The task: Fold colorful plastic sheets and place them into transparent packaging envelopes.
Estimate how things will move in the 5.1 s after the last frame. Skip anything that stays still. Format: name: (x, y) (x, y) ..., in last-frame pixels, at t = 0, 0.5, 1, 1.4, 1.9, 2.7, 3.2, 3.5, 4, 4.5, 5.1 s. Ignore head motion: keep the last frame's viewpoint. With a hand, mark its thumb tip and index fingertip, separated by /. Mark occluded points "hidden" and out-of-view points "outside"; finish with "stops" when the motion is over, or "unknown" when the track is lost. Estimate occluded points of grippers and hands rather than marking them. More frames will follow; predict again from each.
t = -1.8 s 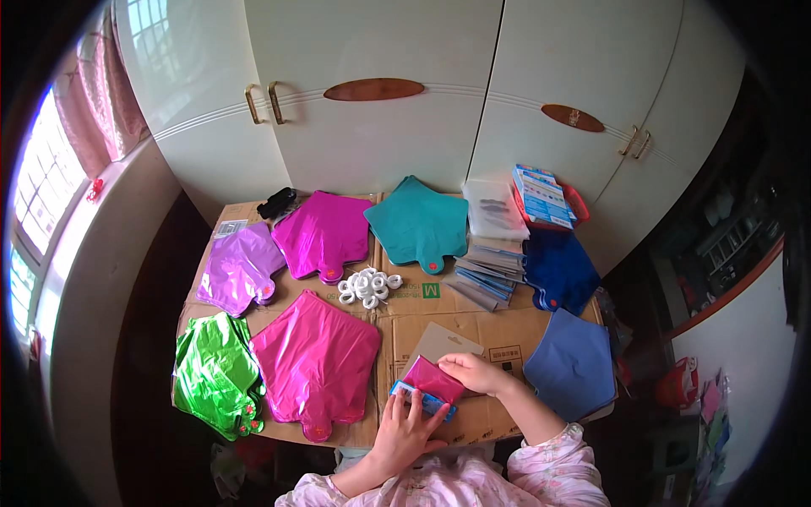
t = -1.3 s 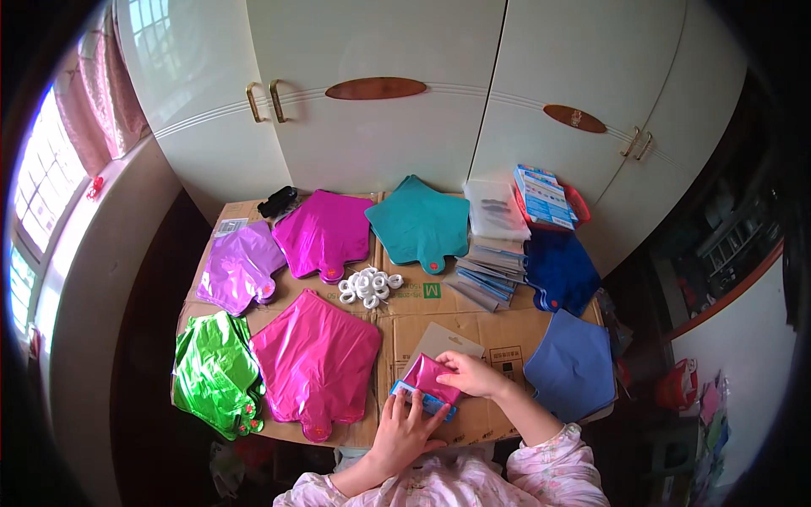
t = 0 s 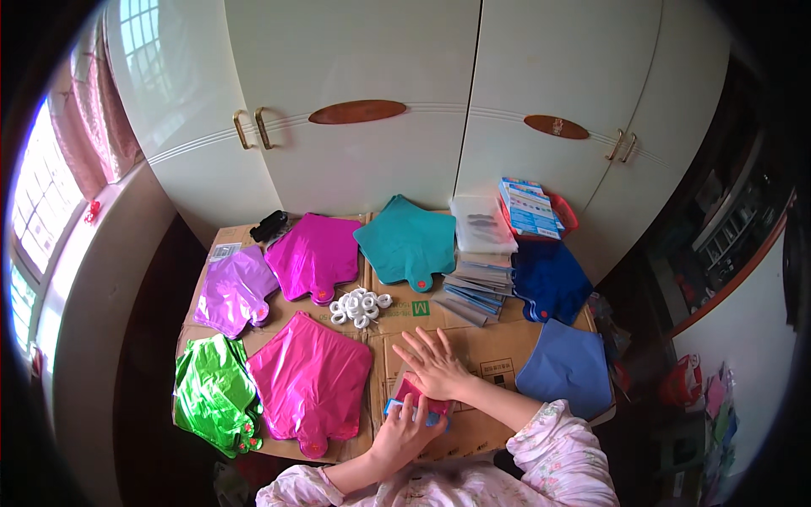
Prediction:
folded pink foil sheet: (421, 397) (425, 392) (429, 391) (423, 391) (409, 393) (404, 421) (420, 424) (418, 422) (420, 409) (425, 393) (431, 383)
gray backing card with blue barcode strip: (422, 388) (427, 380) (430, 380) (426, 381) (415, 382) (408, 412) (423, 414) (421, 412) (424, 402) (434, 384) (436, 374)
transparent packaging envelope: hidden hidden (483, 224) (478, 349) (474, 367) (474, 351) (459, 343) (460, 349) (462, 351) (457, 345) (447, 343)
left hand: (426, 429)/(443, 415) (429, 426)/(444, 411) (433, 420)/(442, 406) (426, 419)/(440, 401) (402, 418)/(422, 394) (404, 452)/(422, 435) (416, 455)/(436, 440) (414, 454)/(433, 437) (416, 442)/(435, 427) (428, 426)/(446, 409) (431, 420)/(447, 393)
right hand: (407, 376)/(395, 345) (461, 256)/(471, 243) (464, 252)/(466, 250) (464, 375)/(464, 366) (458, 395)/(459, 378) (461, 388)/(463, 385) (449, 383)/(452, 382) (449, 385)/(451, 385) (445, 390)/(447, 390) (442, 390)/(444, 387) (442, 419)/(440, 392)

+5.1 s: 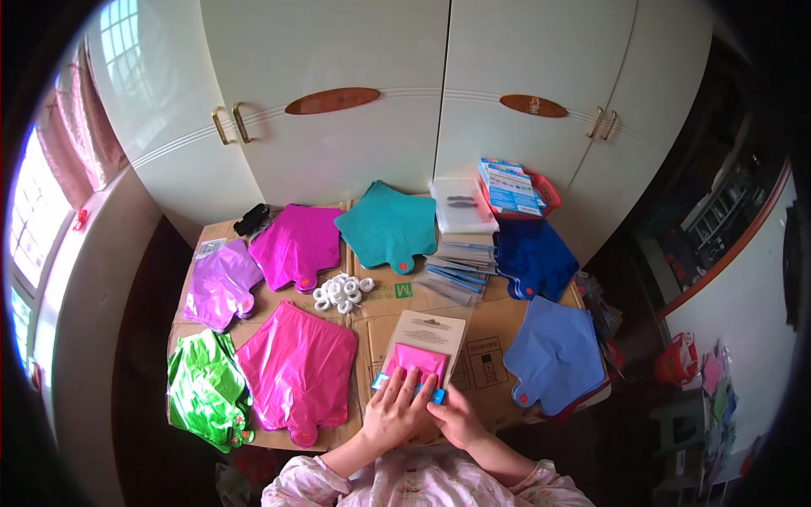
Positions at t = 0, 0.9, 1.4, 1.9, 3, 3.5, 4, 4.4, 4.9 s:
transparent packaging envelope: (431, 323) (425, 324) (407, 335) (407, 345) (411, 341) (410, 335) (412, 333) (416, 331) (423, 333)
left hand: (419, 402)/(433, 374) (387, 382)/(389, 374) (386, 383)/(381, 381) (387, 389)/(381, 390) (387, 387)/(386, 387) (397, 390)/(389, 386) (395, 387)/(390, 389) (397, 384)/(392, 385) (399, 377)/(391, 376)
right hand: (430, 401)/(426, 374) (447, 390)/(436, 380) (443, 384)/(455, 371) (442, 384)/(448, 381) (441, 383)/(453, 392) (443, 382)/(449, 389) (442, 380)/(439, 384) stops

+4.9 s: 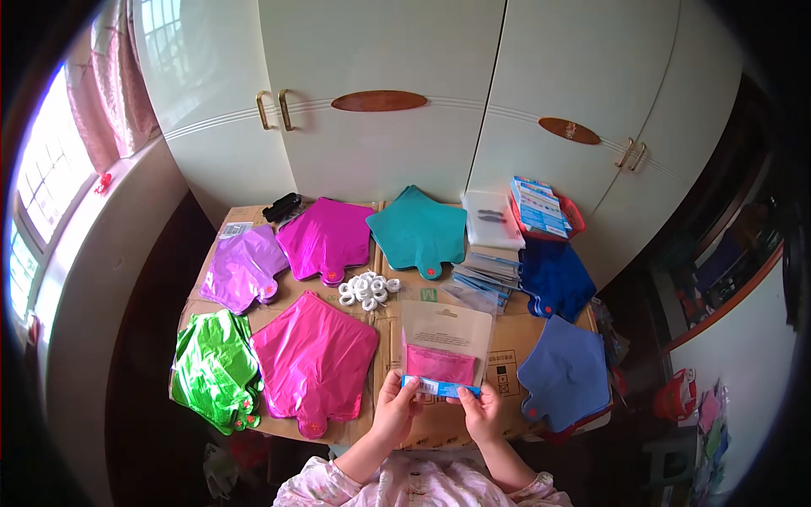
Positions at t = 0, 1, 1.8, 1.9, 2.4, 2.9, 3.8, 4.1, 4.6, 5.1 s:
folded pink foil sheet: (440, 365) (440, 363) (436, 355) (433, 358) (421, 390) (416, 392) (414, 395) (415, 397) (421, 393) (442, 395)
gray backing card with blue barcode strip: (444, 350) (444, 350) (440, 344) (438, 345) (434, 383) (430, 384) (427, 388) (427, 389) (433, 386) (455, 389)
transparent packaging envelope: (446, 338) (447, 341) (443, 339) (440, 340) (442, 382) (438, 383) (435, 386) (435, 387) (439, 383) (462, 385)
left hand: (417, 378)/(409, 377) (413, 383)/(415, 382) (419, 387)/(418, 380) (419, 389)/(420, 384) (392, 404)/(400, 396) (387, 403)/(394, 395) (385, 407)/(390, 398) (385, 407)/(391, 399) (392, 408)/(397, 401) (410, 411)/(413, 404)
right hand: (462, 386)/(457, 389) (462, 386)/(457, 388) (449, 392)/(450, 385) (443, 395)/(445, 386) (492, 362)/(482, 359) (485, 371)/(479, 368) (481, 379)/(475, 378) (484, 377)/(479, 374) (481, 369)/(492, 362) (506, 368)/(511, 357)

